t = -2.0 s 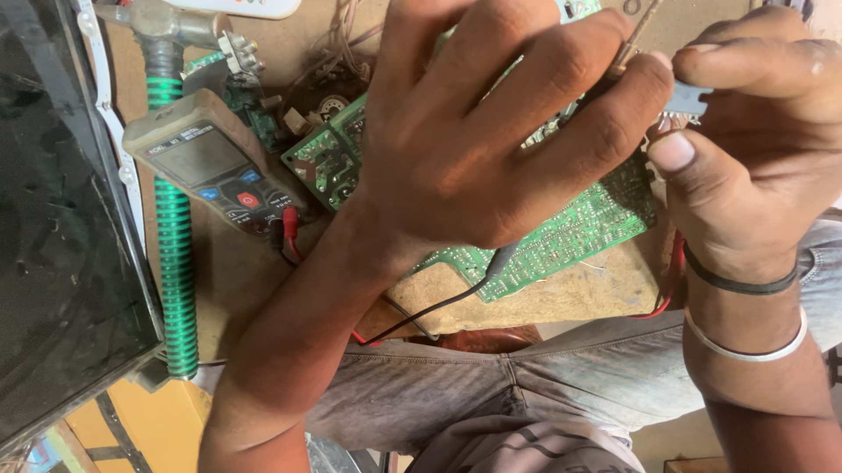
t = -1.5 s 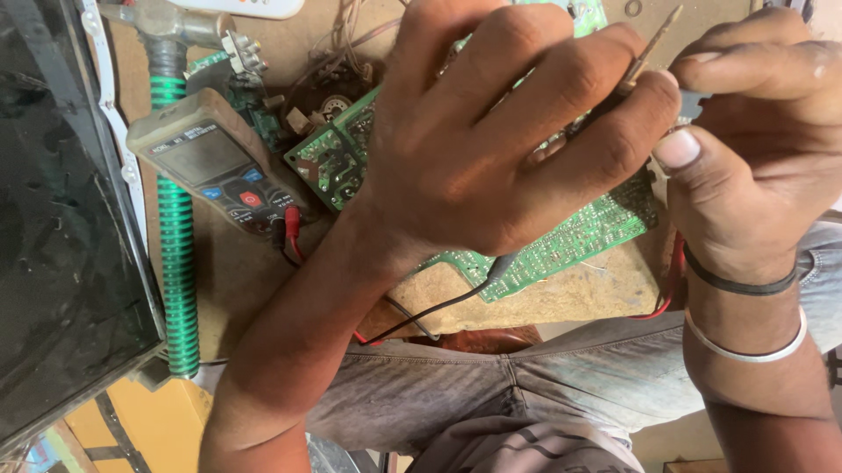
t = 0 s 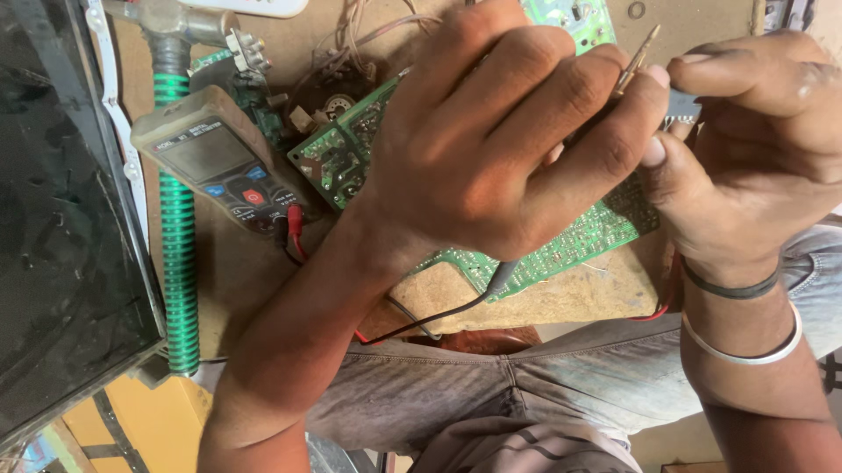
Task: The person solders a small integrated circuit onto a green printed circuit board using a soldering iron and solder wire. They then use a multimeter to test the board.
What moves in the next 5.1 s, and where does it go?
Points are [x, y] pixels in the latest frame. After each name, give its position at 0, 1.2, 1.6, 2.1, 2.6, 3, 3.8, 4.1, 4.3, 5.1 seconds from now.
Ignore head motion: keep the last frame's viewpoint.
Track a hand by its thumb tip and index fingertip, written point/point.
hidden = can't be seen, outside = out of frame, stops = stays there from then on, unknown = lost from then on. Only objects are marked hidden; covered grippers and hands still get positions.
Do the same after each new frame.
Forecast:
black multimeter probe: [574, 138] [521, 160] [506, 143] [468, 121] [421, 129] [361, 157] [373, 139] [420, 82] [362, 69] [426, 35]
small black integrated circuit chip: [682, 106] [665, 81] [616, 102] [651, 82] [659, 83] [647, 92] [641, 88] [640, 100] [645, 100] [656, 99]
left hand: [584, 115]/[624, 72] [580, 38]/[577, 4] [570, 23]/outside outside [501, 16]/outside [334, 45]/[487, 47] [461, 34]/[466, 46] [460, 28]/outside [457, 31]/outside [531, 26]/[527, 23]
right hand: [646, 145]/[701, 78] [650, 106]/[715, 80] [611, 120]/[657, 103] [637, 102]/[680, 39] [642, 111]/[679, 71] [643, 105]/[679, 62] [639, 93]/[664, 66] [638, 103]/[662, 82] [643, 109]/[676, 73] [655, 103]/[676, 80]

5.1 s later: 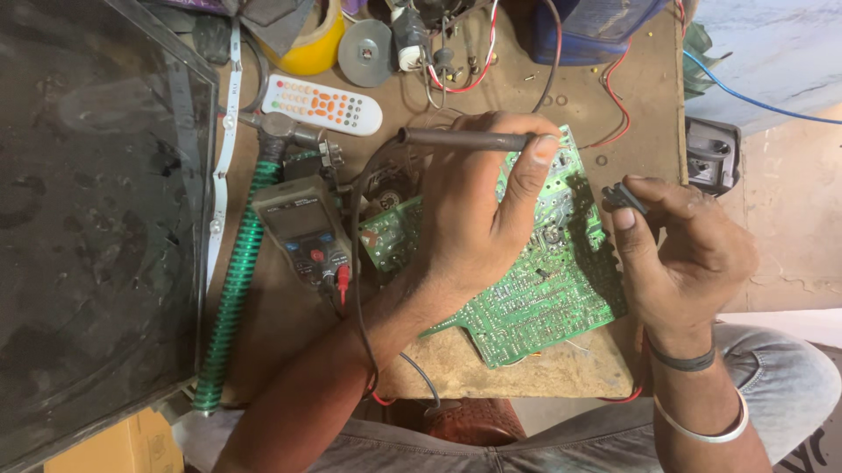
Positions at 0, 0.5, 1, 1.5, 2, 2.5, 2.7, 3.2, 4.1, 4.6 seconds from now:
black multimeter probe: [484, 141] [492, 145] [498, 143] [489, 149] [481, 146] hidden hidden hidden [500, 123] [514, 142]
small black integrated circuit chip: [624, 200] [623, 206] [637, 181] [663, 185] hidden hidden hidden hidden hidden [691, 183]
left hand: [550, 143]/[544, 142] [551, 147]/[541, 142] [565, 147]/[551, 149] [557, 148]/[548, 146] [517, 156]/[513, 155] [508, 149]/[491, 142] [510, 154]/[491, 141] [521, 151]/[497, 132] [539, 136]/[529, 136] [583, 138]/[569, 144]
right hand: [623, 202]/[636, 189] [627, 212]/[641, 193] [633, 192]/[659, 164] [664, 200]/[685, 178] [466, 167]/[457, 182] [361, 182]/[362, 194] [361, 181]/[361, 192] [364, 201]/[361, 207] [631, 151]/[607, 143] [701, 186]/[696, 154]

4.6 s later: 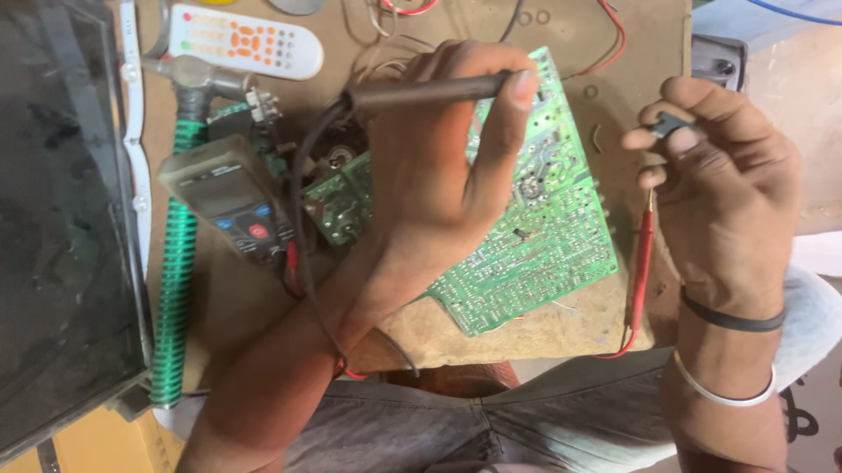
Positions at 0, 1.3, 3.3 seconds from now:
small black integrated circuit chip: [670, 127] [603, 269] [565, 250]
left hand: [527, 81]/[514, 89] [505, 114]/[504, 125] [497, 179]/[521, 157]
right hand: [682, 131]/[677, 91] [592, 285]/[637, 274] [557, 263]/[582, 247]

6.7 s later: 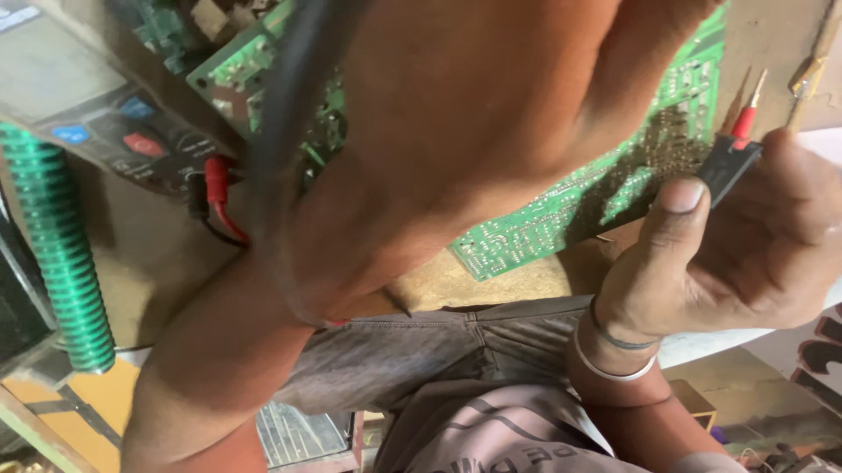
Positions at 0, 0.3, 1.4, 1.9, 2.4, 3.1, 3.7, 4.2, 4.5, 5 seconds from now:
small black integrated circuit chip: [726, 167] [693, 182] [641, 161] [638, 160] [624, 160] [647, 153] [638, 159] [691, 162] [655, 160] [651, 163]
left hand: [596, 17]/outside [606, 3]/outside [603, 6]/outside outside outside/[623, 2] outside outside outside outside outside
right hand: [680, 192]/[767, 161] [667, 193]/[731, 180] [616, 180]/[661, 163] [613, 176]/[662, 168] [613, 173]/[653, 167] [621, 159]/[661, 162] [626, 174]/[662, 170] [665, 164]/[699, 166] [635, 163]/[675, 164] [632, 169]/[669, 166]

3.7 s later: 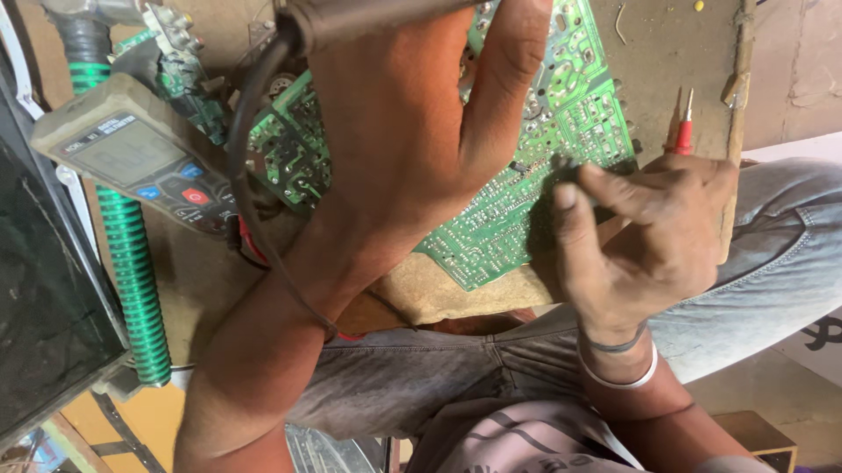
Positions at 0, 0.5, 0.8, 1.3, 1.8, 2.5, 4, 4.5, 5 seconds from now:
black multimeter probe: [414, 8] [420, 8] [418, 6] [416, 7] [416, 10] [422, 9] [439, 10] [438, 11] [454, 15]
small black integrated circuit chip: [568, 176] [611, 175] [581, 176] [578, 179] [579, 178] [577, 179] [579, 177] [574, 179] [565, 198]
left hand: [528, 7]/[500, 39] [542, 3]/[501, 49] [534, 9]/[500, 52] [534, 11]/[500, 54] [526, 11]/[504, 45] outside/[508, 43] [527, 14]/outside [538, 4]/outside [555, 1]/outside
right hand: [561, 189]/[589, 183] [590, 179]/[618, 178] [565, 180]/[598, 177] [563, 184]/[594, 180] [561, 182]/[592, 183] [565, 183]/[594, 182] [567, 180]/[600, 182] [565, 186]/[594, 181] [559, 198]/[586, 191]

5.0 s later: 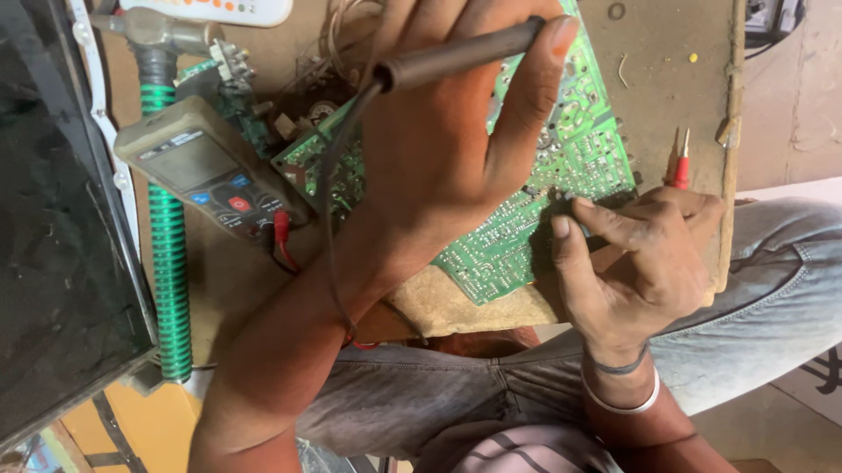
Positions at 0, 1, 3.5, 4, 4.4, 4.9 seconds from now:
black multimeter probe: [474, 53] [456, 40] hidden [462, 30] [457, 19] [508, 28]
small black integrated circuit chip: [566, 212] [577, 203] [445, 257] stops
left hand: [554, 44]/[543, 33] [543, 54]/[537, 38] [516, 43]/[501, 30] [505, 43]/[492, 39] [508, 61]/[487, 56] [508, 100]/[479, 114]
right hand: [560, 211]/[585, 205] [561, 211]/[598, 201] [446, 264]/[458, 251] [449, 267]/[459, 252] stops

